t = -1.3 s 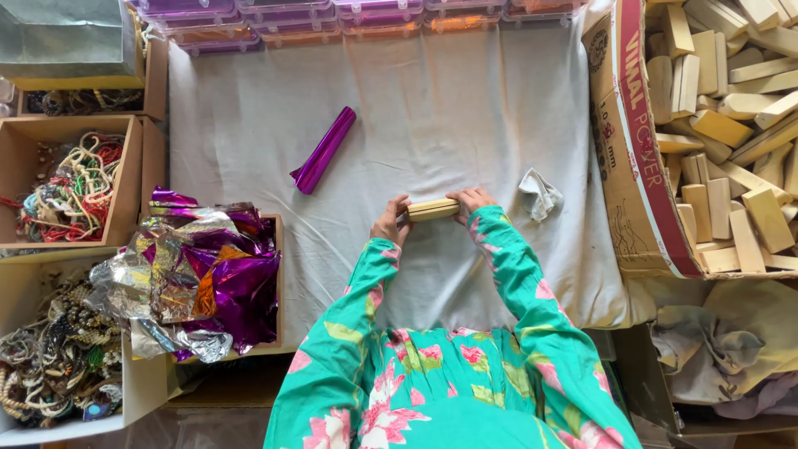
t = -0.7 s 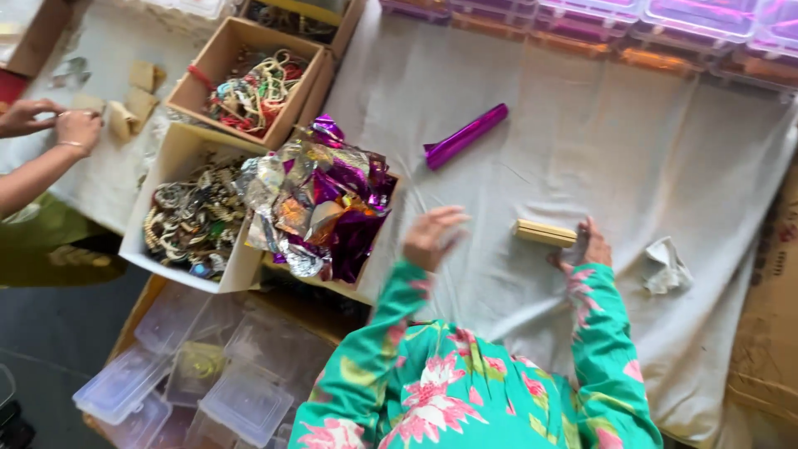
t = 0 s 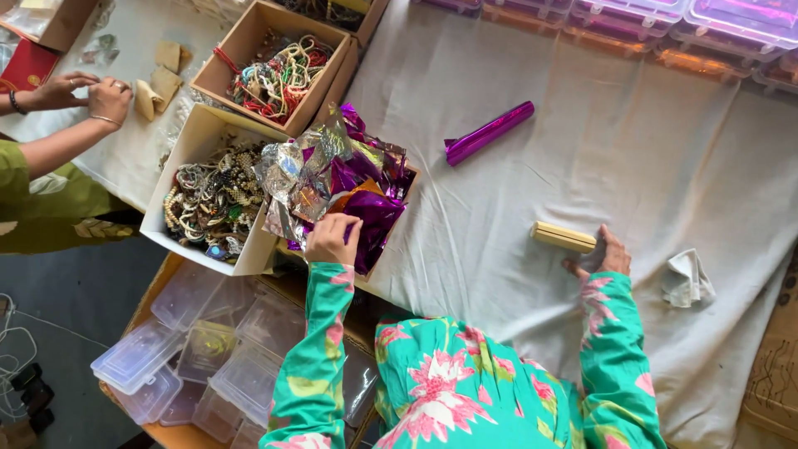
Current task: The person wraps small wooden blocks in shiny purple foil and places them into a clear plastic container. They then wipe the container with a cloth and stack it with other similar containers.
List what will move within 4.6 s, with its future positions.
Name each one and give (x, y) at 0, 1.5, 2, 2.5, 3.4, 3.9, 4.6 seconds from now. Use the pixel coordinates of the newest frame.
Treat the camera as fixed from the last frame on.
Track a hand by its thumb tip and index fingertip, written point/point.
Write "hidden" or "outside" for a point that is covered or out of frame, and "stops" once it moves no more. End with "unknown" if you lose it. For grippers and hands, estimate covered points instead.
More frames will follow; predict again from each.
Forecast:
left hand: (362, 223)/(354, 221) (360, 207)/(332, 180) (350, 201)/(353, 203) (328, 187)/(325, 169) (323, 175)/(320, 165) (391, 257)/(379, 238) (360, 220)/(334, 190)
right hand: (563, 264)/(604, 226) (560, 262)/(584, 230) (561, 262)/(585, 230) (562, 263)/(586, 230) (560, 263)/(598, 223) (387, 238)/(367, 226) (379, 233)/(363, 195)

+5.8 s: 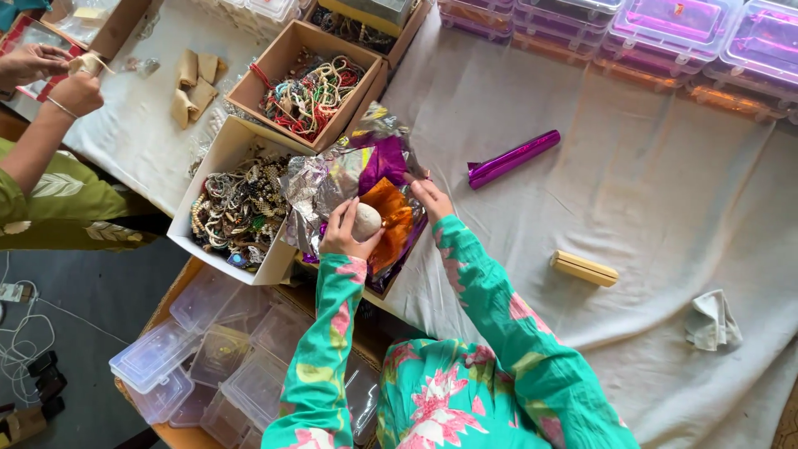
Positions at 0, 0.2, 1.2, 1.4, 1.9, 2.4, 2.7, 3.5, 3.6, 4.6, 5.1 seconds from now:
purple foil sheet with silver back: (385, 163) (385, 163) (368, 187) (364, 180) (423, 158) (593, 243) (657, 300) (697, 325) (696, 325) (673, 290) (671, 286)
round pale stone: (364, 222) (372, 224) hidden hidden (380, 220) hidden hidden hidden hidden hidden hidden
bunch of crumpled foil sheets: (352, 196) (357, 195) (351, 190) (351, 189) (348, 203) (374, 199) (377, 198) (383, 207) stops
left hand: (381, 230)/(357, 199) (387, 233)/(366, 199) (378, 232)/(380, 207) (381, 228)/(376, 208) (367, 224)/(374, 200) (392, 220)/(400, 187) (386, 197)/(394, 179) (612, 301)/(604, 255) (610, 302)/(601, 257) (566, 254)/(553, 225) (578, 252)/(585, 227)
right hand: (411, 187)/(403, 179) (412, 206)/(412, 189) (366, 202)/(365, 179) (364, 207)/(366, 185) (457, 168)/(470, 149) (620, 275)/(655, 249) (659, 323)/(695, 305) (663, 327)/(711, 301) (664, 329)/(714, 302) (680, 352)/(738, 315) (681, 354)/(744, 317)

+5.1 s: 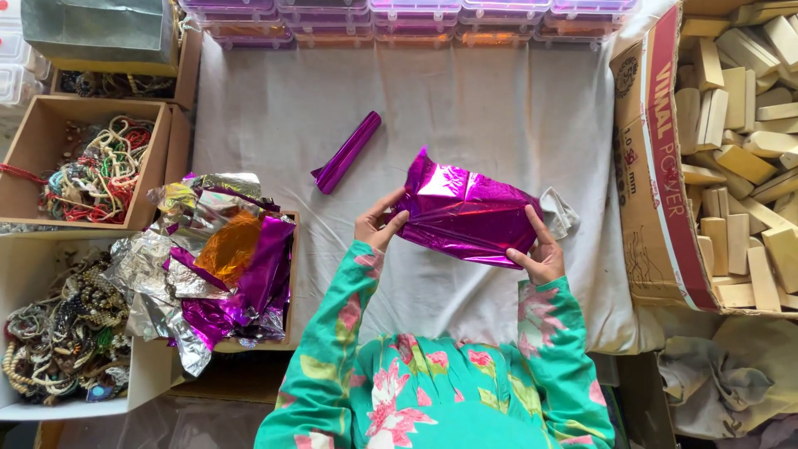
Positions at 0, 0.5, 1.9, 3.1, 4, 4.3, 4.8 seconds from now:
stack of small wooden blocks: hidden hidden (486, 233) (464, 227) stops
purple foil sheet with silver back: (465, 213) (472, 213) (404, 184) (450, 185) stops
left hand: (407, 215)/(403, 192) (408, 221)/(382, 185) (421, 235)/(434, 222) (419, 240)/(419, 218) (437, 243)/(438, 213) stops
right hand: (508, 255)/(527, 207) (507, 262)/(539, 206) (490, 250)/(493, 223) (472, 244)/(468, 215) (477, 243)/(475, 218) stops

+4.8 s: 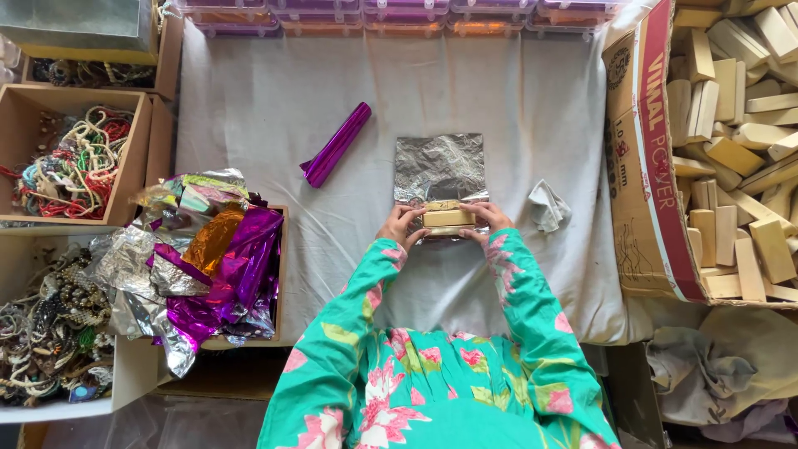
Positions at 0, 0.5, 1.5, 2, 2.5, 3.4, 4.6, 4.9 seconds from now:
stack of small wooden blocks: (448, 221) (448, 220) (449, 213) (451, 209) (449, 204) hidden hidden hidden
left hand: (429, 233)/(424, 209) (431, 238)/(435, 210) (439, 230)/(438, 224) (441, 223)/(438, 209) (441, 218)/(439, 201) (430, 220)/(422, 197) (419, 227)/(409, 204) (406, 224)/(399, 221)
right hand: (460, 234)/(462, 206) (461, 236)/(460, 208) (459, 233)/(457, 199) (453, 235)/(458, 200) (455, 216)/(457, 201) (447, 226)/(445, 207) stops

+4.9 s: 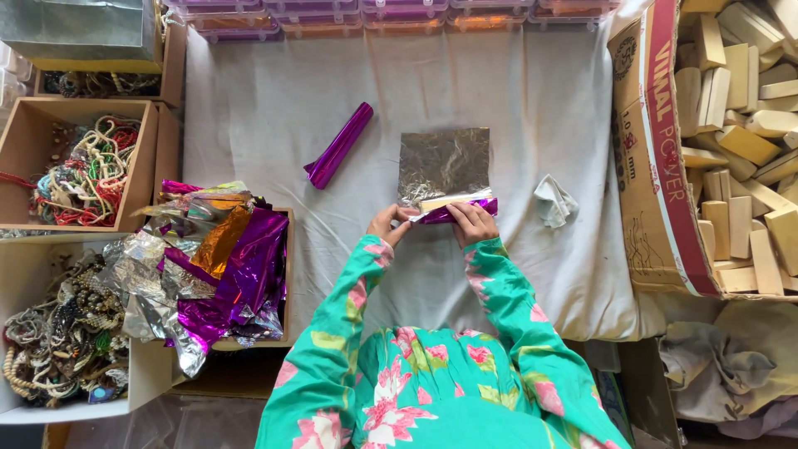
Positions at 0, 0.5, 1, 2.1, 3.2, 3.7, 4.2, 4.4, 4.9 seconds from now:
left hand: (411, 222)/(404, 220) (390, 210)/(386, 206) (439, 221)/(442, 202) (434, 208)/(439, 196) (438, 209)/(437, 188) (433, 203)/(436, 179) (430, 212)/(432, 186) (436, 219)/(430, 194) (429, 221)/(430, 187)
right hand: (453, 222)/(450, 204) (455, 224)/(449, 204) (488, 210)/(516, 183) (453, 216)/(450, 196) (454, 209)/(445, 186) (447, 205)/(450, 184) (449, 201)/(448, 177) (449, 216)/(448, 184) (450, 214)/(449, 178)

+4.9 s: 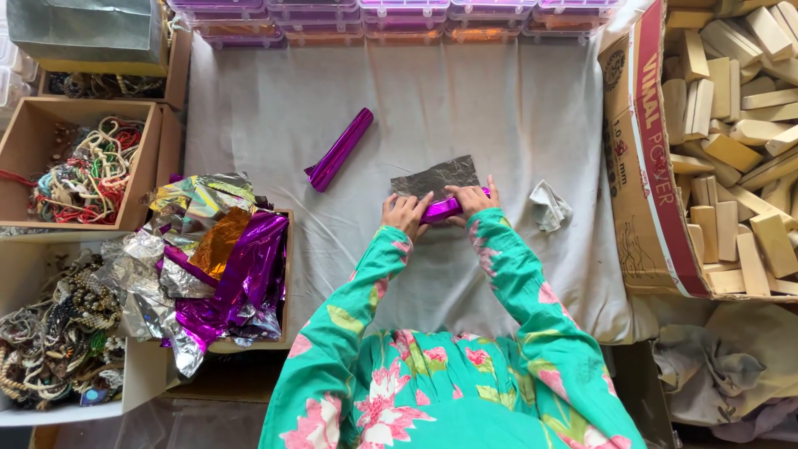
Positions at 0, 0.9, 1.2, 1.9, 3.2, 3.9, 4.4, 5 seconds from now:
purple foil sheet with silver back: (439, 196) (440, 204) (438, 209) (443, 213) (442, 212) (451, 212) (454, 233) (450, 255)
left hand: (428, 228)/(429, 194) (430, 218)/(419, 205) (429, 216)/(418, 200) (435, 228)/(432, 203) (428, 227)/(440, 232) (459, 248)/(445, 218) (449, 248)/(444, 220) (440, 271)/(450, 240)
right hand: (448, 221)/(448, 186) (444, 214)/(454, 184) (444, 214)/(456, 198) (449, 230)/(441, 201) (459, 211)/(444, 200) (452, 220)/(455, 208) (478, 199)/(471, 203) (458, 232)/(477, 199)

